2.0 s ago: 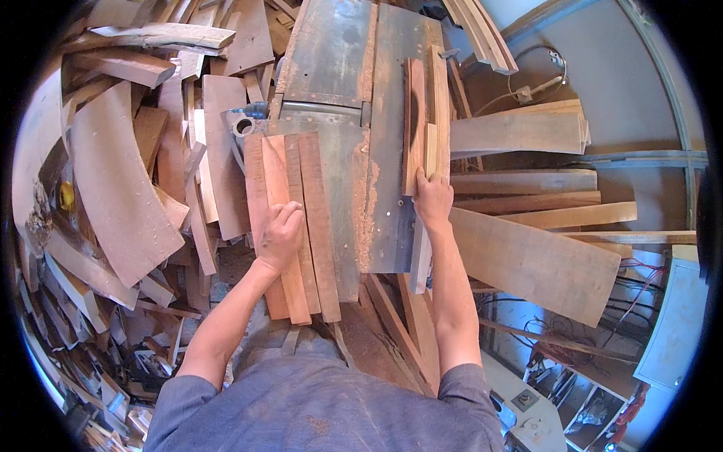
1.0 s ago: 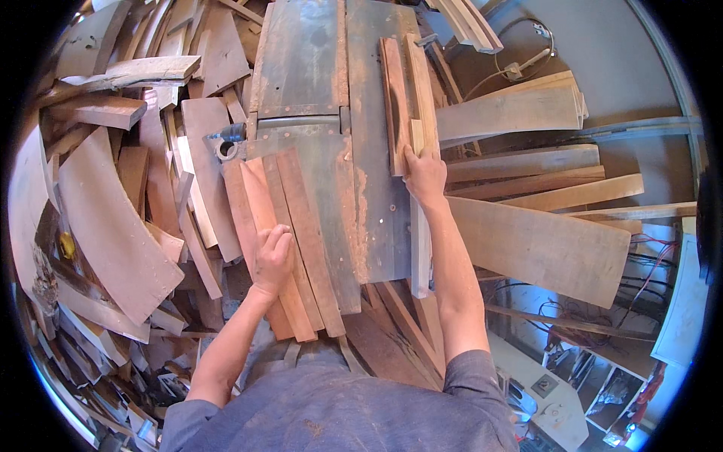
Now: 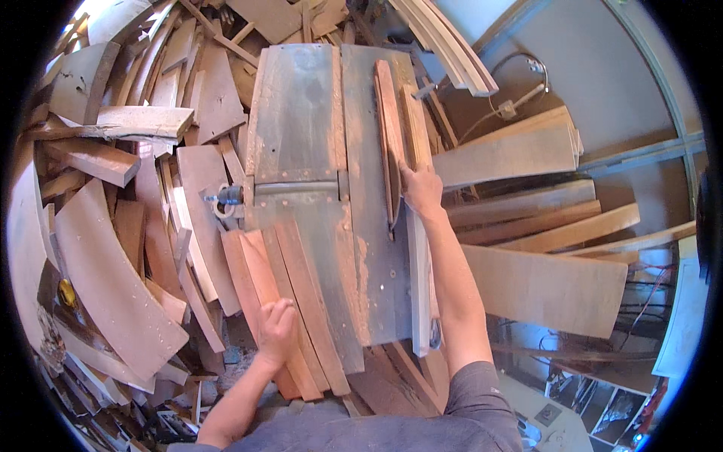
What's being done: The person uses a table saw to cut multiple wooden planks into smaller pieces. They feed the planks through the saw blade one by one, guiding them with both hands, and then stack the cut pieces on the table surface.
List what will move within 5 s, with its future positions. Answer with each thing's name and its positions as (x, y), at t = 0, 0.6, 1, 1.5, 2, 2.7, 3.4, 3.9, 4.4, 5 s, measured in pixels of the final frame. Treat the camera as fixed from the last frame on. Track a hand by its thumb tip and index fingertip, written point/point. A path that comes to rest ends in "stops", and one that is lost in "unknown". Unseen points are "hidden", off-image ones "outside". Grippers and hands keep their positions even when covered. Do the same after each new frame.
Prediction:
reddish wooden plank: (390, 124) (391, 82) (392, 82) (458, 91) (377, 327) (348, 193) (357, 226) (381, 331) (393, 398) (398, 428)
thin dark wood strip: (384, 158) (384, 158) (384, 158) (384, 158) (384, 158) (384, 158) (384, 158) (384, 158) (384, 158) (499, 373)
left hand: (293, 316)/(293, 314) (296, 325)/(296, 323) (296, 328)/(296, 324) (297, 316)/(295, 313) (293, 308)/(290, 301) (251, 362)/(248, 359) (259, 373)/(254, 364) (258, 376)/(253, 365) (381, 325)/(376, 316) (472, 430)/(463, 432)
right hand: (408, 183)/(402, 164) (402, 112)/(409, 112) (396, 111)/(407, 100) (485, 98)/(482, 107) (374, 388)/(388, 364) (342, 262)/(360, 243) (336, 277)/(356, 268) (350, 389)/(372, 370) (369, 439)/(385, 428) (373, 440)/(383, 437)

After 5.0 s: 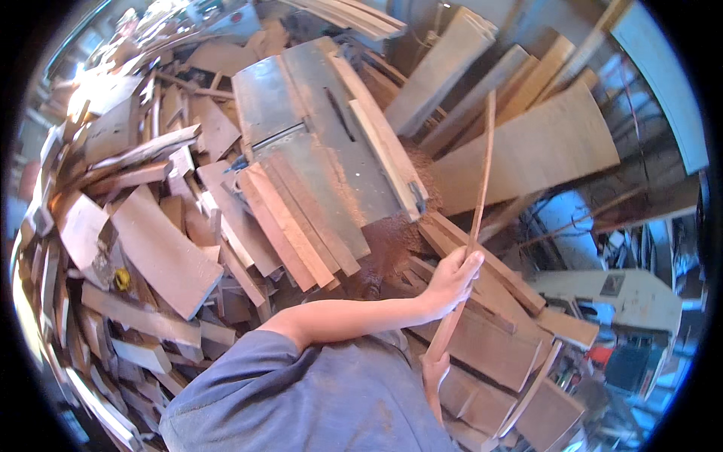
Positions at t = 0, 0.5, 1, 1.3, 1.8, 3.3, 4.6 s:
reddish wooden plank: (444, 331) (439, 319) (448, 320) (446, 307) (464, 235) (323, 201) (323, 201)
pinkish-brown plank: (273, 231) (273, 231) (273, 231) (273, 231) (273, 231) (278, 227) (274, 247)
left hand: (479, 250)/(475, 263) (464, 225)/(460, 231) (459, 423)/(485, 417) (392, 243)/(394, 215) (282, 264)/(272, 254) (302, 236)/(276, 240) (286, 251)/(279, 248)
right hand: (424, 357)/(436, 353) (397, 359)/(408, 358) (400, 349)/(413, 348) (408, 356)/(419, 351) (443, 300)/(456, 292) (356, 288)/(359, 288) (362, 287)/(364, 278)

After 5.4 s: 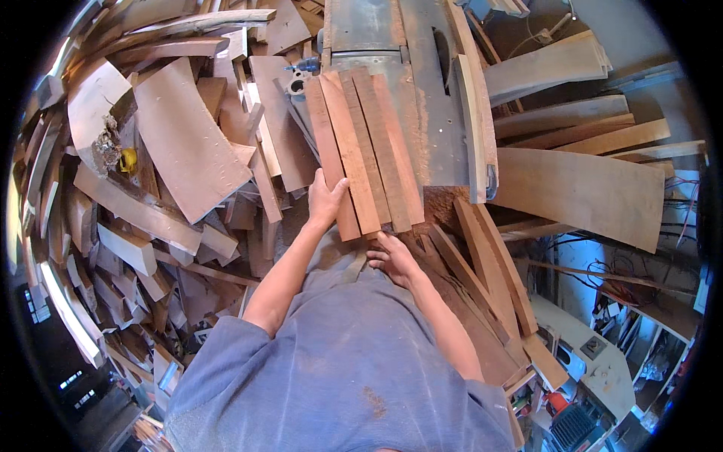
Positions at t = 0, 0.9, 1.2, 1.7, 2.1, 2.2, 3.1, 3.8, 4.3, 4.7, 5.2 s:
orange plank with diagonal grain: (351, 153) (366, 156) (362, 158) (420, 185) (447, 192) (445, 187) (460, 163) (460, 150) (460, 142) (460, 135) (459, 127)
orange plank with dark knot: hidden (352, 174) (349, 174) (362, 155) (360, 136) stops
left hand: (348, 180)/(331, 174) (355, 156)/(365, 160) (363, 166)/(362, 164) (375, 154)/(356, 146) (436, 180)/(430, 160) (443, 179)/(441, 160) (454, 162)/(452, 151) (455, 148)/(452, 139) (456, 157)/(454, 142) (455, 152)/(456, 140) (457, 146)/(454, 130)
right hand: (380, 234)/(374, 237) (401, 225)/(370, 235) (391, 234)/(377, 234) (440, 274)/(428, 256) (440, 270)/(451, 256) (441, 263)/(449, 252) (469, 243)/(469, 223) (470, 225)/(470, 208) (470, 215)/(471, 199) (470, 206)/(470, 191) (471, 197)/(471, 182)

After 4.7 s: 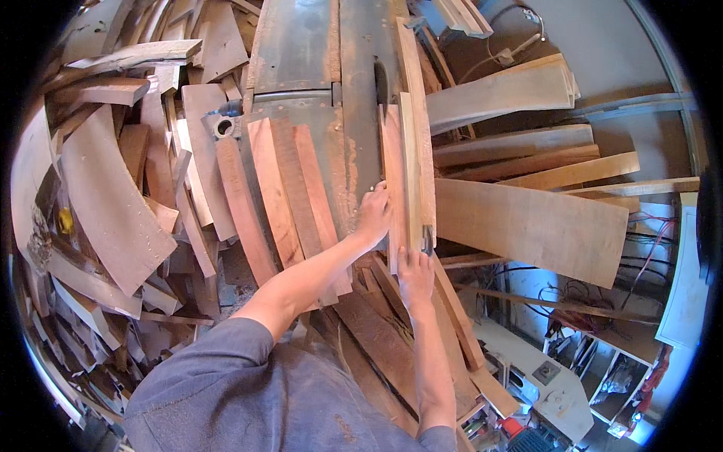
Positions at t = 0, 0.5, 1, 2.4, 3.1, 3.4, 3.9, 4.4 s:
orange plank with diagonal grain: (395, 188) (395, 178) (396, 170) (395, 142) (393, 131) (391, 124) (390, 115) (388, 107)
thin pale wood strip: hidden hidden hidden (383, 139) (382, 131) (381, 125) (380, 116) (379, 108)
left hand: (389, 206)/(391, 193) (392, 199)/(390, 181) (348, 208)/(348, 190) (256, 194)/(234, 182) stops
right hand: (404, 266)/(405, 249) (406, 256)/(406, 240) (407, 245)/(406, 229) (408, 212)/(405, 197) (405, 203)/(405, 186) (405, 198)/(405, 180) (406, 187)/(404, 168) (403, 173)/(403, 160)

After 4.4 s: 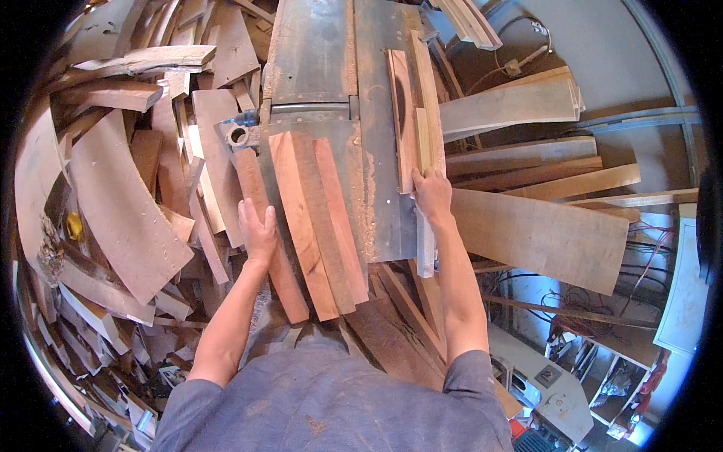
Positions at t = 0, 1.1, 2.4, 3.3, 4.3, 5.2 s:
orange plank with diagonal grain: (403, 121) (401, 105) (396, 86) (397, 30) (474, 30) (349, 225)
thin pale wood strip: (393, 121) (392, 104) (391, 82) stops
left hand: (271, 209)/(247, 200) (269, 212)/(244, 203) (266, 216)/(241, 208) (270, 244)/(243, 225) (278, 224)/(252, 214) (321, 226)/(296, 206)
right hand: (417, 186)/(417, 172) (414, 170)/(415, 154) (412, 145)/(411, 132) (403, 53)/(411, 48) (508, 83)/(508, 70) (366, 290)/(383, 273)

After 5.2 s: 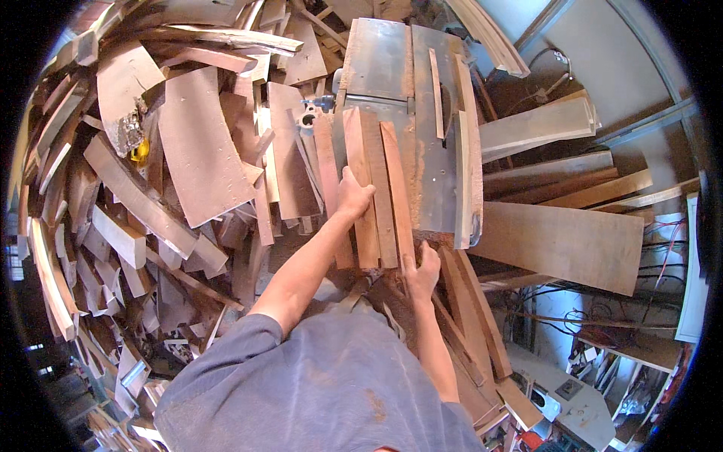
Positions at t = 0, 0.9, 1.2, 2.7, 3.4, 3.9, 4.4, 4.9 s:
orange plank with dark knot: (360, 186) (437, 234) (439, 241) (449, 200) (451, 189) (451, 181) (452, 176) (452, 170)
left hand: (376, 188)/(356, 173) (431, 201)/(441, 217) (432, 211)/(442, 222) (444, 194)/(443, 186) (447, 209)/(444, 195) (447, 204)/(444, 189) (448, 195)/(444, 181) (447, 189)/(445, 175)
right hand: (406, 256)/(423, 243) (419, 313)/(429, 308) (424, 312)/(433, 311) (442, 269)/(432, 280) (445, 257)/(435, 268) (446, 248)/(436, 259) (447, 241)/(436, 251) (447, 233)/(437, 245)

